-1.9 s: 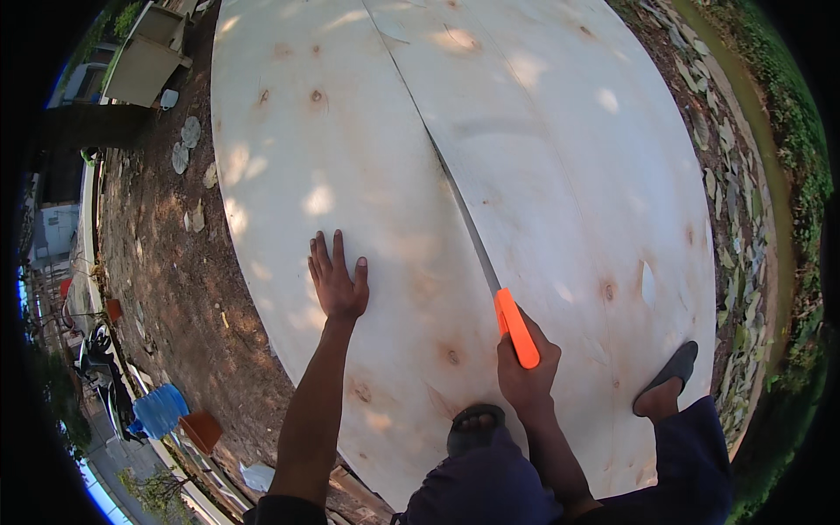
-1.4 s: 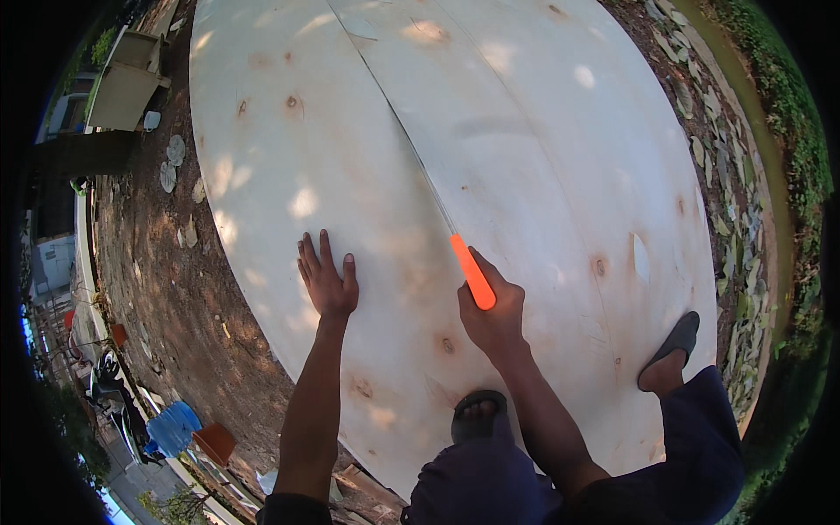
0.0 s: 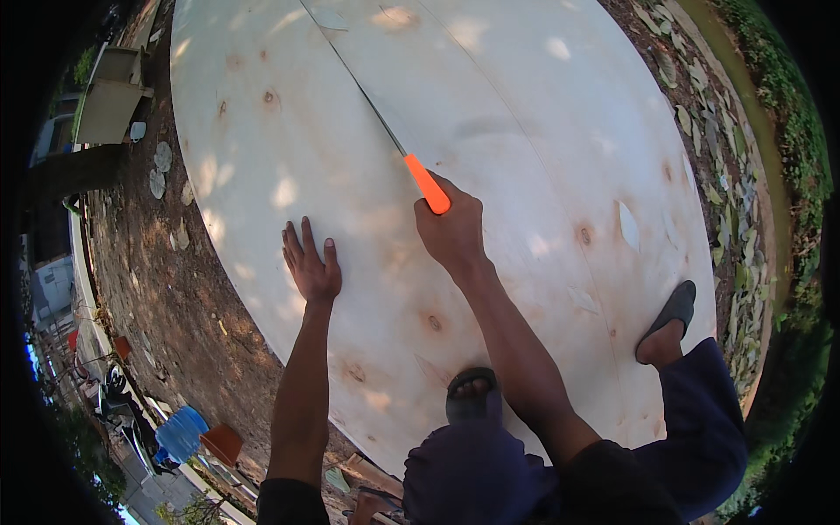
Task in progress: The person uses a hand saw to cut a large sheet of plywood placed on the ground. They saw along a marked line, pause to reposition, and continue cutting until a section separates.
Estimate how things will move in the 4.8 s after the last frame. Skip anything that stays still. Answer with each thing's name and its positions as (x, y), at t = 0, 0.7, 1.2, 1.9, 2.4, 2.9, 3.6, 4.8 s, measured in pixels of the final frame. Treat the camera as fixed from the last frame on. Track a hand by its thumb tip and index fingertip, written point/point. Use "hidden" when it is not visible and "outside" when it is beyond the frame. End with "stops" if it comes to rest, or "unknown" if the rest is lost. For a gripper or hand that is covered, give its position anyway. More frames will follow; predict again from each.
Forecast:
hand saw with orange handle: (412, 163) (464, 273) (453, 251) (438, 236) (466, 279) (469, 283) (440, 230) (423, 188)
right hand: (425, 207)/(420, 178) (468, 298)/(469, 260) (462, 290)/(462, 256) (456, 274)/(454, 237) (475, 303)/(470, 271) (476, 316)/(479, 282) (455, 275)/(454, 238) (434, 235)/(433, 203)

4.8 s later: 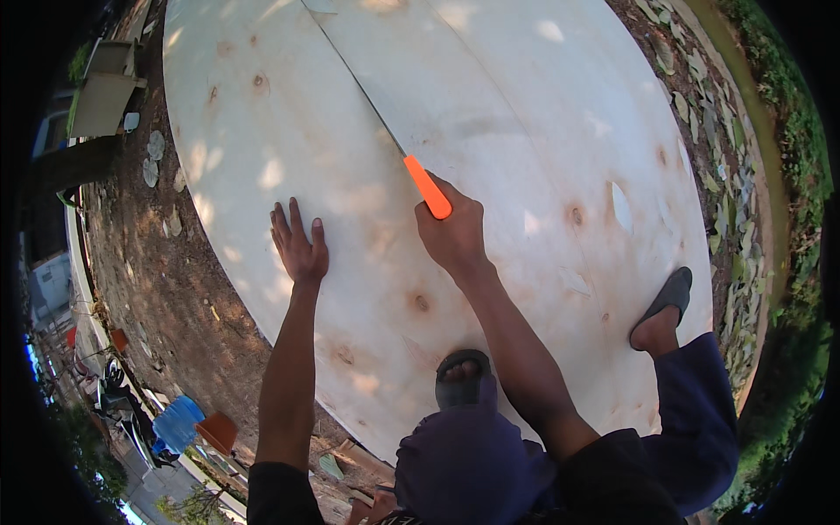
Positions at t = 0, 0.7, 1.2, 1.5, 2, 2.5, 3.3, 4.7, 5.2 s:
hand saw with orange handle: (412, 164) (459, 241) (426, 184) (463, 265) (440, 221) (417, 176) (440, 209) (424, 184) (443, 233)
right hand: (423, 211)/(423, 179) (470, 276)/(468, 241) (437, 230)/(439, 194) (471, 300)/(470, 262) (451, 260)/(451, 223) (430, 227)/(428, 190) (450, 253)/(451, 221) (435, 237)/(434, 202) (458, 276)/(458, 240)

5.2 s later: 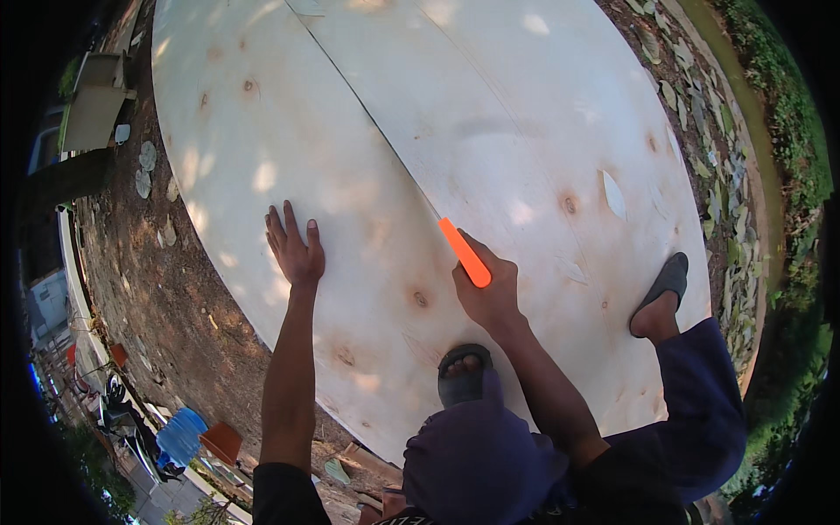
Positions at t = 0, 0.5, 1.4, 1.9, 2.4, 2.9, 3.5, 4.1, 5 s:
hand saw with orange handle: (446, 226) (475, 267) (476, 265) (457, 228) (454, 216) (473, 250) (502, 263) (495, 288) (461, 232)
right hand: (462, 268)/(461, 233) (481, 297)/(482, 262) (485, 297)/(483, 263) (468, 267)/(469, 232) (465, 258)/(466, 222) (479, 294)/(485, 258) (509, 298)/(508, 264) (496, 330)/(502, 294) (463, 267)/(466, 242)

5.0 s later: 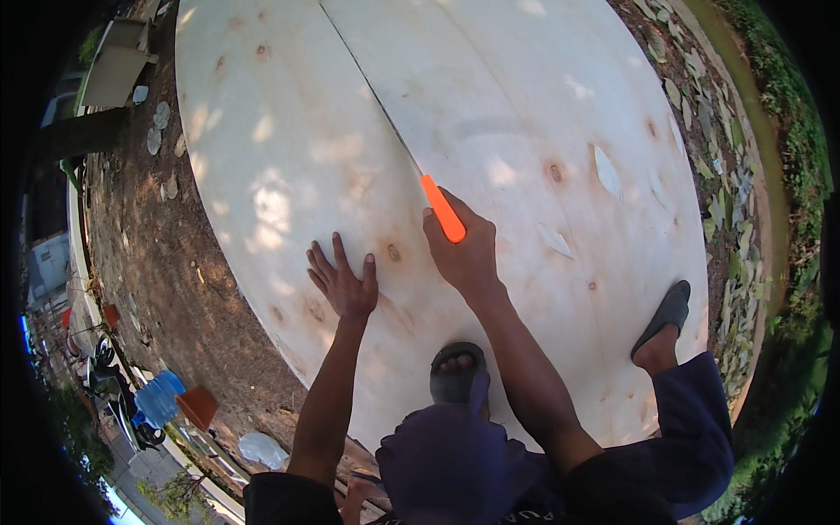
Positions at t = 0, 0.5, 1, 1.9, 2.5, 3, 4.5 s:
hand saw with orange handle: (428, 182) (442, 225) (465, 273) (466, 274) (424, 175) (433, 187) (459, 254)
right hand: (427, 217)/(434, 195) (442, 259)/(449, 229) (461, 293)/(467, 261) (465, 289)/(467, 258) (432, 222)/(439, 197) (434, 226)/(439, 203) (458, 286)/(466, 256)

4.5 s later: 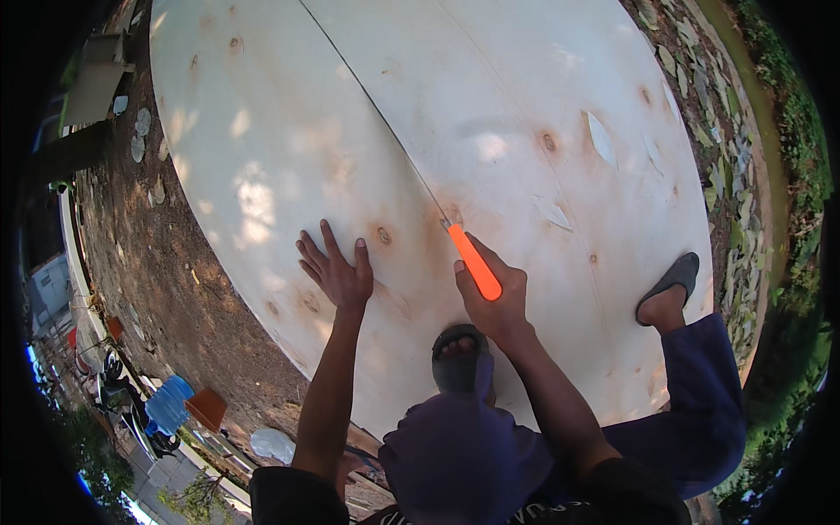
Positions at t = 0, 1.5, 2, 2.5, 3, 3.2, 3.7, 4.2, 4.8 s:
hand saw with orange handle: (457, 232) (436, 195) (446, 224) (474, 265) (461, 237) (444, 200) (463, 248) (478, 272) (448, 189)
right hand: (457, 266)/(464, 233) (441, 229)/(444, 199) (453, 255)/(457, 225) (468, 277)/(471, 245) (459, 262)/(464, 229) (450, 245)/(455, 215) (463, 274)/(468, 241) (473, 289)/(480, 259) (452, 228)/(459, 202)

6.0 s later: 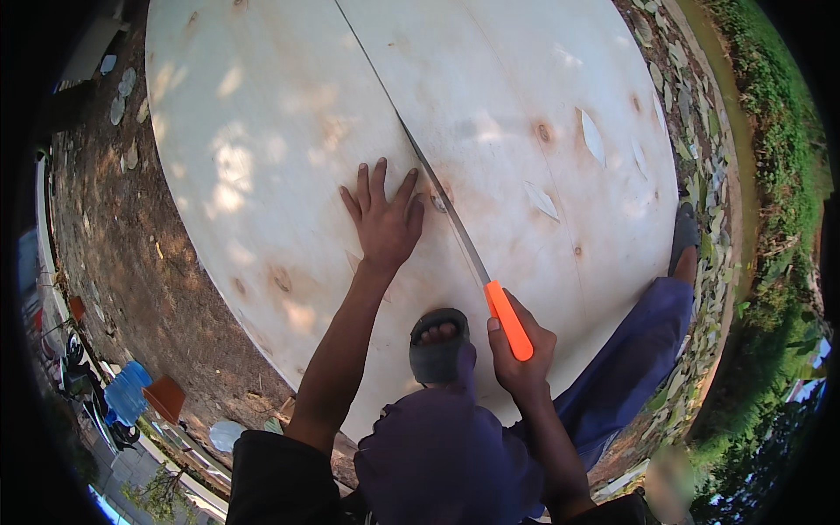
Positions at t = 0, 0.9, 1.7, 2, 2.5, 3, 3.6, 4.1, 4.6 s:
hand saw with orange handle: (493, 289) (510, 251) (491, 276) (485, 272) (470, 237) (494, 312) (487, 275) (480, 269) (494, 306)
left hand: (418, 200)/(415, 173) (418, 185)/(408, 174) (405, 196)/(405, 178) (404, 198)/(404, 180) (406, 197)/(406, 179) (402, 197)/(401, 181) (405, 196)/(404, 179) (403, 195)/(403, 178) (397, 197)/(397, 180)
right hand: (488, 319)/(501, 288) (523, 286)/(522, 257) (490, 320)/(499, 287) (483, 303)/(491, 272) (472, 294)/(483, 265) (497, 338)/(502, 308) (490, 317)/(495, 287) (484, 314)/(492, 284) (492, 337)/(502, 307)

